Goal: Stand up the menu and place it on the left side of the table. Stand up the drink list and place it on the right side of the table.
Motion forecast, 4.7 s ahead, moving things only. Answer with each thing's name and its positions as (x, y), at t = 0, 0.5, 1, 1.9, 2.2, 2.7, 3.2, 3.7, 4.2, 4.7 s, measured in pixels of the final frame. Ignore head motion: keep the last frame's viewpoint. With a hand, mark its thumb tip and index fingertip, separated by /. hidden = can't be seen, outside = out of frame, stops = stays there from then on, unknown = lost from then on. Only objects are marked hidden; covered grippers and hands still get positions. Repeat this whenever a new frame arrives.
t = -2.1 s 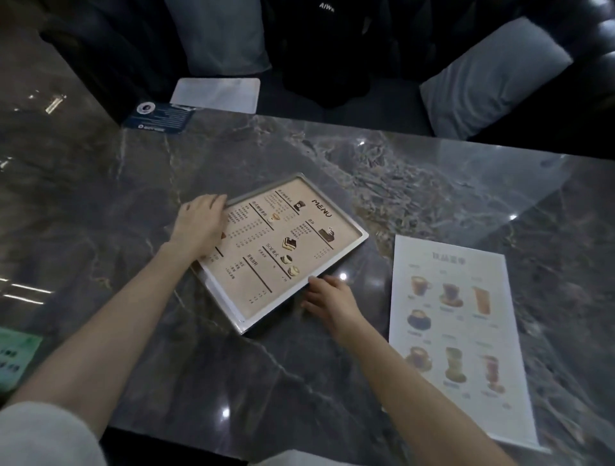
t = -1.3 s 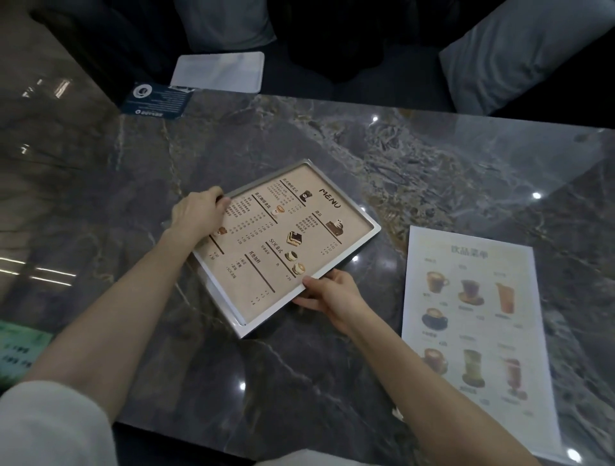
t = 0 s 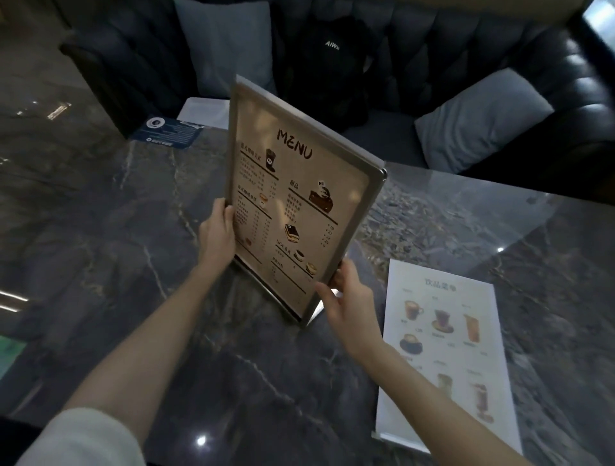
metal-framed brown menu stand: (290, 207) (289, 223) (289, 224) (285, 232) stops
white acrylic drink list stand: (446, 354) (446, 354) (446, 354) (446, 354) (446, 354) (450, 364) (550, 327) outside outside outside
left hand: (229, 204)/(231, 213) (229, 217)/(233, 221) (232, 217)/(231, 223) (375, 345)/(373, 317) (394, 371)/(372, 336) (386, 367)/(388, 359) (459, 328)/(466, 325) (610, 350)/(606, 343) outside outside
right hand: (318, 281)/(322, 264) (315, 297)/(321, 282) (316, 297)/(321, 279) (506, 377)/(499, 347) (506, 416)/(518, 391) (489, 422)/(508, 409) (552, 413)/(575, 387) outside outside outside

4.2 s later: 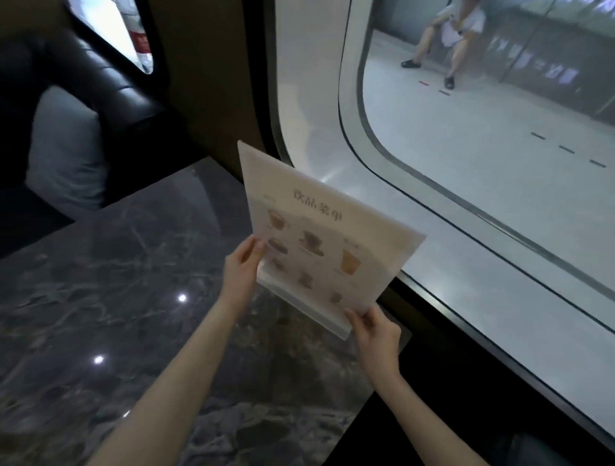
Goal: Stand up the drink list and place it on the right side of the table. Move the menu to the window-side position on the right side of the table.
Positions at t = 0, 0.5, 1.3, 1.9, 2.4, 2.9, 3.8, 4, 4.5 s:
white acrylic drink list stand: (312, 250) (342, 237) (331, 239) (337, 233) stops
left hand: (264, 242)/(273, 237) (302, 220)/(308, 215) (294, 221)/(297, 219) (264, 264)/(262, 265) (51, 426)/(51, 391) outside outside outside outside
right hand: (348, 311)/(348, 304) (369, 293)/(371, 297) (362, 294)/(362, 292) (349, 305)/(359, 309) (124, 381)/(127, 342) outside outside outside outside

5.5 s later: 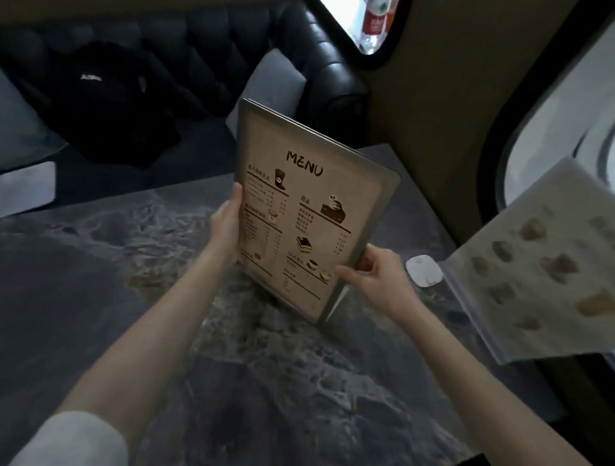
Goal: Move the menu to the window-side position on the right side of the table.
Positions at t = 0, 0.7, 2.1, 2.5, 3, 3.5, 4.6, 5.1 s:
metal-framed brown menu stand: (300, 216) (422, 162) (437, 158) (453, 153) (442, 160) (442, 160) (470, 157) (472, 156)
left hand: (243, 180)/(258, 201) (376, 133)/(372, 151) (396, 143)/(384, 147) (418, 183)/(409, 192) (397, 212)/(395, 216) (396, 205)/(399, 214) (430, 199)/(428, 209) (436, 204)/(432, 211)
right hand: (334, 266)/(334, 249) (438, 207)/(439, 195) (440, 209)/(441, 205) (469, 146)/(460, 148) (488, 117)/(486, 113) (486, 119)/(486, 126) (521, 114)/(521, 125) (522, 112)/(524, 123)

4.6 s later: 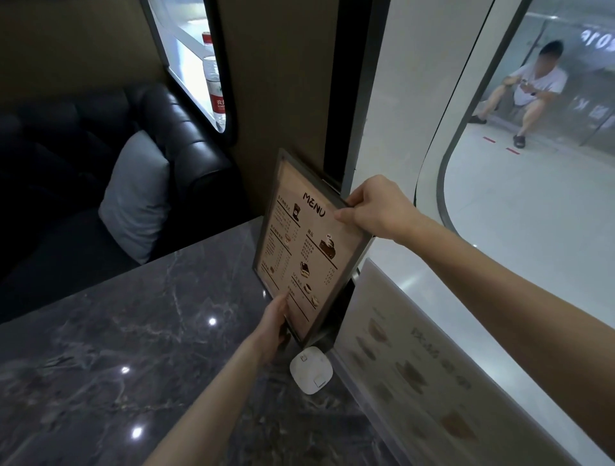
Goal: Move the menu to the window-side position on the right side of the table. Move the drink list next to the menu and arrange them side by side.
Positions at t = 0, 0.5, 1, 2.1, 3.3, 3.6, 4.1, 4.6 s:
white acrylic drink list stand: (413, 380) (413, 380) (413, 380) (421, 385) (399, 368) (400, 370) (401, 371) (401, 381)
left hand: (291, 291)/(299, 296) (297, 297)/(302, 299) (295, 310)/(305, 312) (382, 448)/(369, 402) (354, 429)/(353, 389) (351, 431)/(350, 392) (351, 429)/(351, 390) (325, 410)/(321, 403)
right hand: (329, 205)/(338, 213) (330, 203)/(339, 211) (344, 209)/(346, 221) (467, 326)/(465, 337) (435, 290)/(428, 298) (447, 288)/(448, 303) (435, 288)/(438, 292) (413, 271)/(424, 226)

